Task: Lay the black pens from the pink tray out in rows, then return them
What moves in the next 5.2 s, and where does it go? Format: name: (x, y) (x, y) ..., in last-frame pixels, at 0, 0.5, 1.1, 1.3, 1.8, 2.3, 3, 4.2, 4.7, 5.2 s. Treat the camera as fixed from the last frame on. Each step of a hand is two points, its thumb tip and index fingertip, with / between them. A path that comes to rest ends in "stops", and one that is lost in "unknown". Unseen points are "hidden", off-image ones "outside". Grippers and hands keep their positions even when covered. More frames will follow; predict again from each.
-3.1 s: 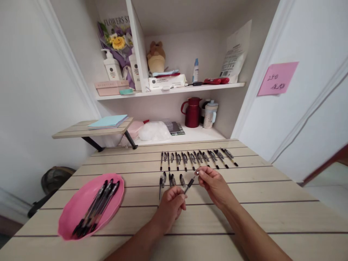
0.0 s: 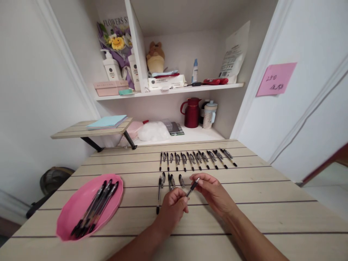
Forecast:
black gel pen: (189, 193) (188, 192) (175, 184) (180, 185) (182, 186) (182, 187) (180, 186) (178, 182) (94, 186) hidden
clear pen cap with black clip: (182, 181) (182, 181) (184, 176) (197, 164) (196, 165) (188, 174) (186, 175) (183, 172) (98, 178) hidden
left hand: (188, 199)/(186, 203) (186, 197)/(183, 201) (176, 188)/(175, 192) (179, 192)/(178, 196) (181, 193)/(179, 198) (181, 193)/(179, 198) (178, 193)/(177, 197) (177, 190)/(178, 188) (90, 193)/(93, 189) (156, 196)/(159, 193)
right hand: (198, 181)/(196, 178) (198, 180)/(195, 178) (184, 180)/(183, 177) (194, 169)/(195, 168) (195, 168)/(195, 165) (187, 178)/(185, 173) (183, 180)/(181, 177) (184, 186)/(184, 180) (186, 190)/(185, 191) (186, 189)/(185, 191)

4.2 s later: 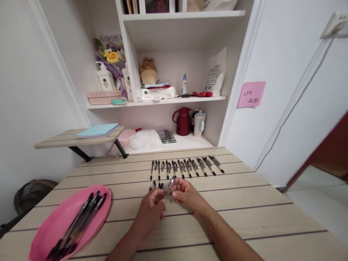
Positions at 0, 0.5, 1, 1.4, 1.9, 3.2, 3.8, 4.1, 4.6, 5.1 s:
black gel pen: (167, 191) (79, 199) hidden hidden hidden hidden hidden hidden hidden hidden
black gel pen: (217, 165) (217, 165) (217, 165) (217, 165) (215, 160) (197, 193) (199, 194) stops
clear pen cap with black clip: (172, 181) (85, 190) hidden hidden hidden hidden hidden hidden hidden hidden
left hand: (166, 200)/(167, 198) (74, 207)/(78, 203) (144, 207)/(148, 204) (202, 237)/(208, 234) (206, 220)/(207, 217) (200, 201)/(205, 211) (200, 201)/(206, 212) (200, 202)/(206, 213) stops
right hand: (173, 195)/(173, 189) (177, 199)/(176, 200) (176, 199)/(175, 201) (200, 175)/(199, 177) (219, 168)/(219, 170) (221, 167)/(219, 167) (203, 172)/(200, 171) (203, 175)/(199, 172) (202, 176)/(199, 173) (203, 178)/(201, 182)

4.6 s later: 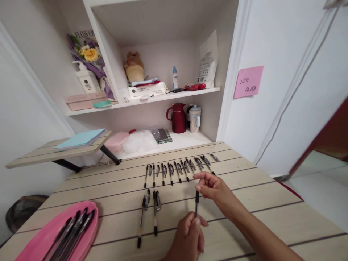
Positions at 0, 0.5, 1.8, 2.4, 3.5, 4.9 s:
clear pen cap with black clip: (214, 157) (214, 157) (214, 157) (214, 157) (214, 156) (199, 188)
right hand: (197, 186)/(194, 179) (198, 187)/(197, 190) (199, 190)/(197, 189) (201, 191)/(195, 188) (214, 158)/(215, 157) (196, 194)/(195, 194)

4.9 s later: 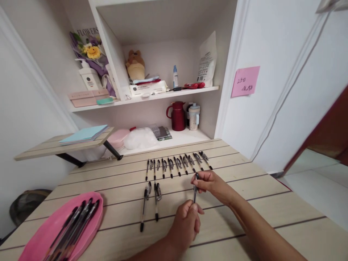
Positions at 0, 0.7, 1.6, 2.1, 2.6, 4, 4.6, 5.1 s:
black gel pen: (195, 196) (194, 197) (192, 200) (190, 198) (107, 179) hidden hidden hidden
black gel pen: (206, 160) (206, 160) (206, 160) (206, 160) (206, 160) (204, 159) (184, 192) (193, 192)
clear pen cap with black clip: (197, 178) (196, 181) (194, 187) (191, 182) (108, 172) hidden hidden hidden
left hand: (196, 205)/(201, 214) (194, 203)/(201, 212) (196, 205)/(199, 209) (195, 201)/(198, 201) (106, 190)/(109, 178) (187, 209)/(191, 202) (189, 193)/(193, 201) (196, 199)/(200, 208)
right hand: (194, 182)/(193, 183) (199, 183)/(192, 179) (192, 173)/(191, 182) unknown

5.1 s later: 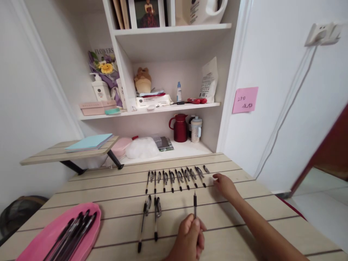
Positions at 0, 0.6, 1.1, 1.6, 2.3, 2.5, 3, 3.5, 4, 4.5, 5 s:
black gel pen: (195, 210) (198, 213) (198, 213) (197, 214) (198, 214) (198, 214) (199, 215) (200, 216) (200, 216) (198, 213) (197, 213)
left hand: (199, 218)/(203, 229) (200, 221)/(205, 232) (200, 221)/(204, 232) (200, 221)/(204, 232) (200, 222)/(205, 233) (200, 222)/(204, 233) (201, 222)/(205, 234) (202, 224)/(205, 235) (202, 223)/(206, 234) (200, 220)/(204, 232) (200, 220)/(204, 231)
right hand: (213, 181)/(211, 178) (200, 188)/(199, 186) (200, 193)/(196, 187) (199, 195)/(196, 185) (200, 194)/(199, 196) (200, 195)/(197, 194) (201, 197)/(199, 196) (203, 199)/(200, 198) (202, 198)/(199, 198) (204, 174)/(204, 179) (208, 172)/(209, 172)

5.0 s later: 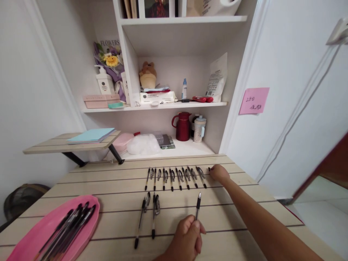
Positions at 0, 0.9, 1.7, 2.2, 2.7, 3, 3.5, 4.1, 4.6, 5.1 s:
black gel pen: (197, 214) (198, 215) (197, 218) (198, 217) (170, 205) (77, 212) (52, 231) hidden hidden hidden
clear pen cap with black clip: (210, 170) (206, 189) (200, 201) (201, 205) (178, 199) (84, 201) (56, 226) hidden hidden hidden
left hand: (199, 220)/(203, 232) (201, 224)/(204, 234) (200, 225)/(203, 235) (200, 223)/(205, 230) (170, 211)/(175, 203) (74, 220)/(79, 210) (55, 231)/(58, 220) (74, 237)/(69, 218) (97, 217)/(96, 203) (202, 236)/(205, 230)
right hand: (210, 173)/(210, 173) (204, 191)/(203, 188) (197, 204)/(195, 200) (202, 204)/(198, 202) (205, 219)/(208, 226) (205, 220)/(210, 227) (205, 221)/(209, 227) (206, 219)/(208, 226) (206, 210)/(211, 221) (205, 185)/(206, 188)

